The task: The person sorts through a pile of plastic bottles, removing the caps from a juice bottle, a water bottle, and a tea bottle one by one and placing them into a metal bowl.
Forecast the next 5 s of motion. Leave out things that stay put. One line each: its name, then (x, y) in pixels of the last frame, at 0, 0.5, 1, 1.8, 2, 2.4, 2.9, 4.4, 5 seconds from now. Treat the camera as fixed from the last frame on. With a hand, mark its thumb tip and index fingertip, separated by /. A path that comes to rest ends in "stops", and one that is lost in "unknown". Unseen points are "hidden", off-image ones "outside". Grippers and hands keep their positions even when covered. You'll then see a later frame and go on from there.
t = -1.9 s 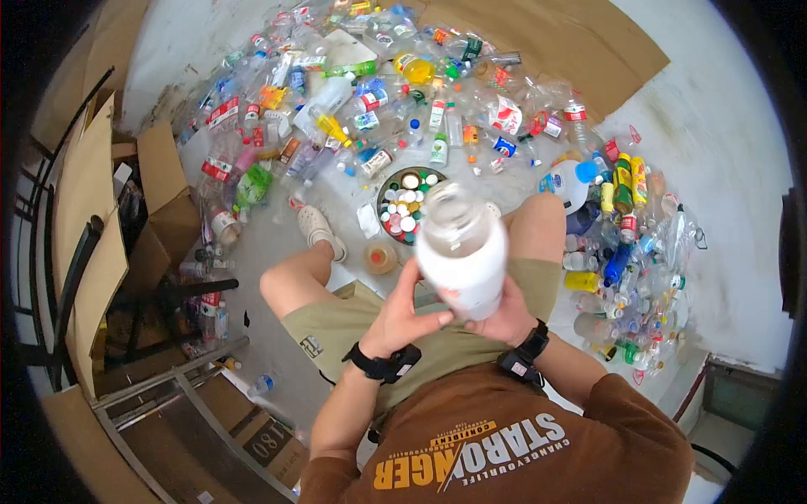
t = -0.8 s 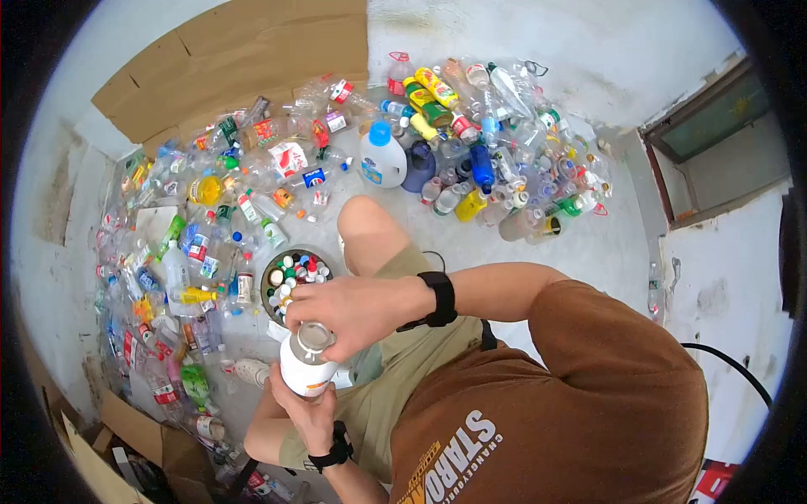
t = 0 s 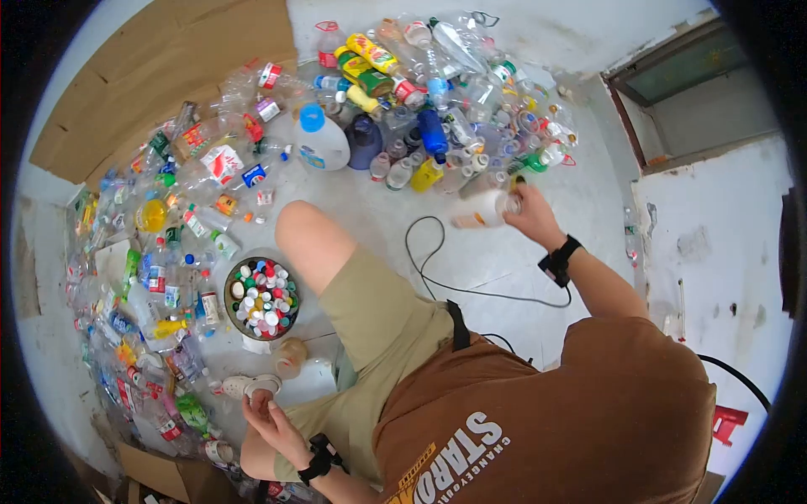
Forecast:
white NFC juice bottle: (484, 209) (525, 227) (503, 206) (499, 207) (501, 206) (477, 222) hidden hidden hidden
left hand: (270, 406)/(246, 395) (271, 404)/(249, 394) (271, 409)/(246, 396) (275, 401)/(248, 388) (270, 404)/(245, 389) (262, 444)/(233, 437) (298, 501)/(286, 503) outside (334, 481)/(333, 478)
right hand: (507, 213)/(513, 192) (536, 227)/(547, 220) (519, 210)/(527, 200) (510, 212)/(524, 195) (511, 218)/(528, 201) (415, 262)/(406, 250) (220, 352)/(215, 347) (221, 376)/(231, 374) (275, 482)/(263, 468)

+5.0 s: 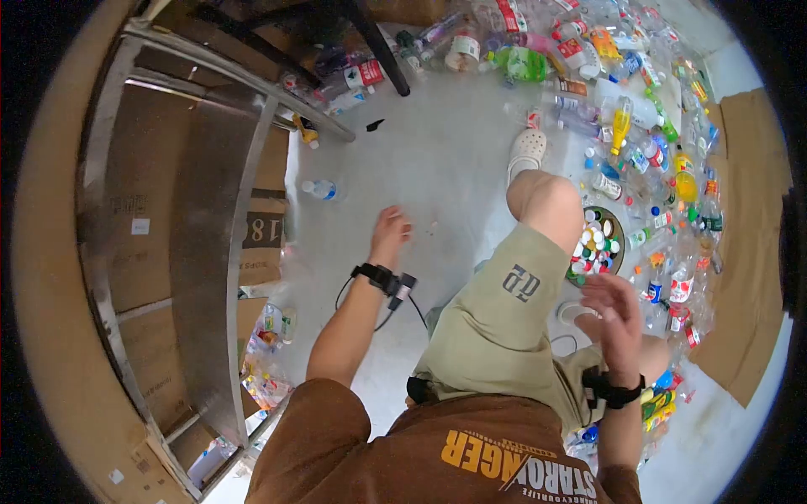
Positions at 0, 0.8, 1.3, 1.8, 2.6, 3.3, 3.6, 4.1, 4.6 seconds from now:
clear water bottle with blue label: (320, 189) (326, 187) (329, 184) (392, 184) (701, 451) (695, 442) (702, 451) (709, 454) hidden
white water bottle cap: (306, 186) (306, 187) (307, 187) (341, 193) (724, 444) (722, 438) hidden (727, 368) (608, 333)
left hand: (404, 214)/(399, 208) (331, 189)/(307, 198) (329, 185)/(308, 188) (391, 222)/(358, 177) (686, 424)/(716, 399) (671, 413)/(702, 368) (680, 440)/(711, 401) (702, 371)/(708, 315) (580, 311)/(574, 280)
right hand: (603, 308)/(600, 275) (641, 298)/(639, 287) (641, 291)/(637, 283) (577, 328)/(582, 275) (616, 413)/(666, 357) (613, 412)/(662, 357) (615, 409)/(665, 359) (645, 429)/(707, 395) unknown

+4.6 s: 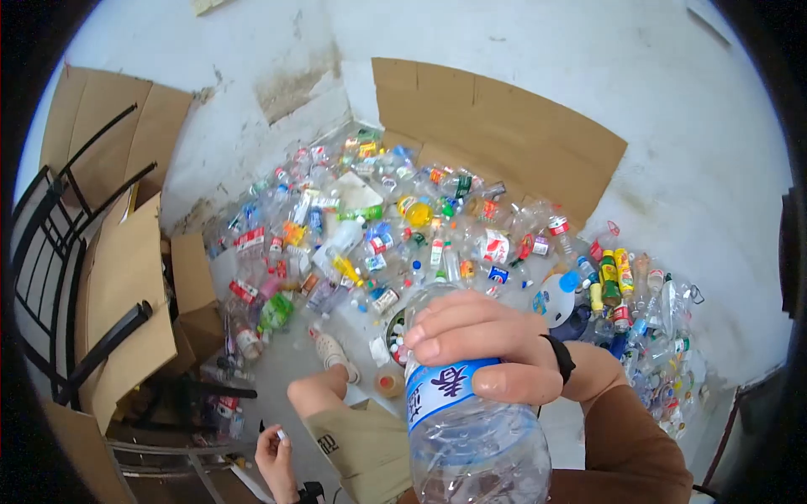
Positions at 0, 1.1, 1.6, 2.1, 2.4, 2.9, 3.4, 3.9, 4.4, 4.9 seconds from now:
clear water bottle with blue label: (464, 397) hidden hidden (498, 387) (458, 408) (396, 389) (390, 397) (389, 385) (412, 420) (361, 435)
white water bottle cap: (281, 435) hidden hidden hidden (287, 425) (329, 392) (339, 402) (338, 385) (328, 419) (319, 449)

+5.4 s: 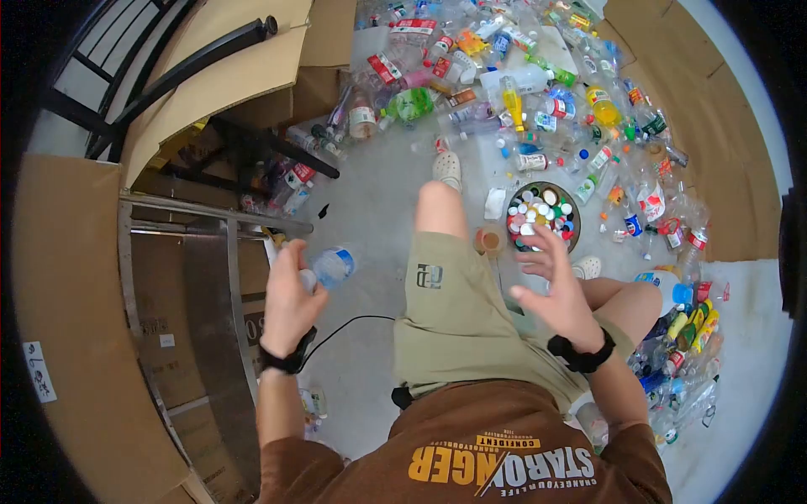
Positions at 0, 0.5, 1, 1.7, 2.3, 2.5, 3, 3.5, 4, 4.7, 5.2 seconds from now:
clear water bottle with blue label: (332, 267) (330, 329) (340, 349) stops
clear bottle with green and white label: hidden hidden hidden hidden (339, 152) (336, 155) (385, 150) (589, 207) (601, 249) (582, 256) (648, 299)
left hand: (317, 285)/(303, 247) (331, 327)/(312, 321) (337, 355)/(319, 352) (370, 238)/(360, 226) (345, 159)/(333, 149) (342, 160)/(334, 153) (386, 163)/(380, 155) (568, 254)/(584, 233) (602, 269)/(614, 228) (562, 287)/(570, 237) (564, 293)/(587, 249)
right hand: (514, 294)/(534, 229) (583, 288)/(591, 268) (562, 282)/(570, 262) (604, 221)/(601, 215) (581, 206)/(580, 213) (578, 208)/(579, 221) (569, 200)/(565, 200) (609, 233)/(585, 206) (583, 278)/(592, 227) (594, 284)/(598, 238) (650, 324)/(664, 303)

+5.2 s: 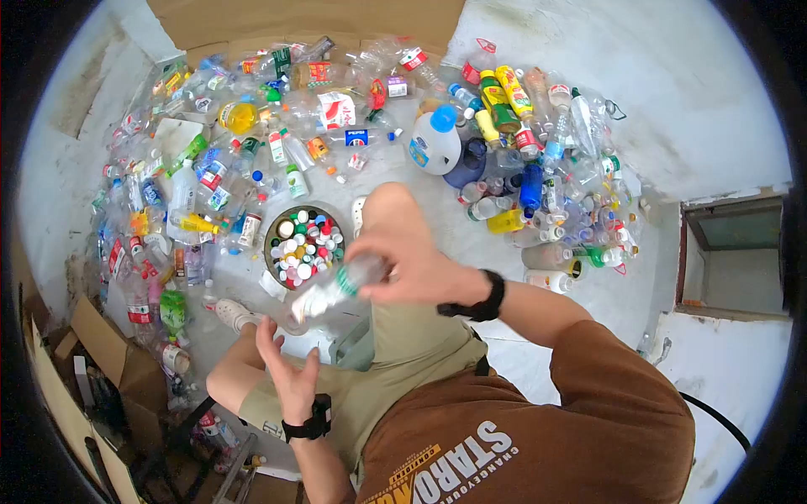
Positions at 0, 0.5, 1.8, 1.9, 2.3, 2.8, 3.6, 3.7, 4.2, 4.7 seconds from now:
clear bottle with green and white label: (330, 290) (549, 224) hidden hidden hidden hidden hidden hidden hidden hidden
clear bottle with white and blue label and white cap: (226, 434) (226, 434) (226, 434) (226, 434) (226, 434) (226, 434) (226, 434) (231, 434) (222, 433) (219, 417)
left hand: (309, 353)/(270, 319) (294, 347)/(282, 325) (294, 351)/(283, 332) (286, 357)/(274, 338) (222, 399)/(209, 383) (207, 380)/(204, 374) (237, 430)/(226, 431) (236, 434)/(224, 432) (235, 422)/(230, 419) (235, 412)/(224, 411)
right hand: (370, 289)/(356, 253) (558, 232)/(566, 224) (515, 264)/(514, 254) (509, 254)/(511, 246) (434, 219)/(422, 205) (210, 255)/(210, 251) (234, 271)/(240, 268) (235, 273)/(243, 271) (239, 276)/(247, 273) (234, 272)/(244, 270)

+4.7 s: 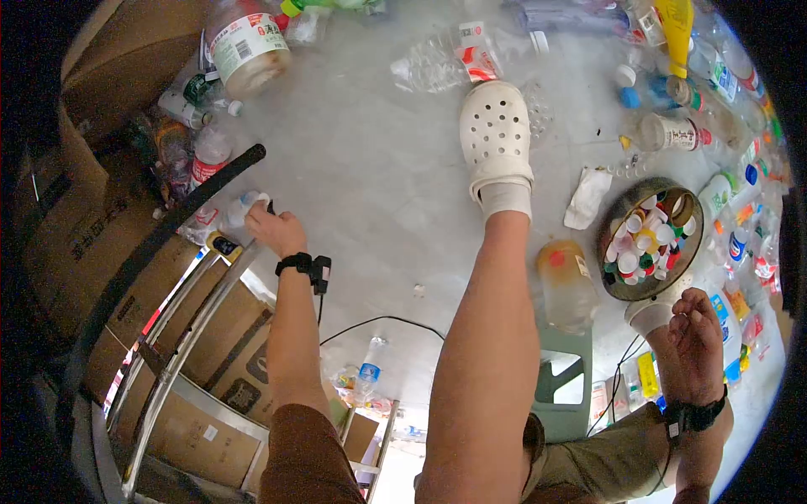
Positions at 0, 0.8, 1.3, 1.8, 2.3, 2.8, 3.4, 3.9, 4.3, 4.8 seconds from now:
clear bottle with white and blue label and white cap: (242, 212) (325, 203) hidden hidden hidden hidden outside outside outside hidden
left hand: (278, 216)/(259, 200) (339, 199)/(325, 179) unknown
right hand: (698, 315)/(688, 296) (704, 355)/(695, 330) unknown

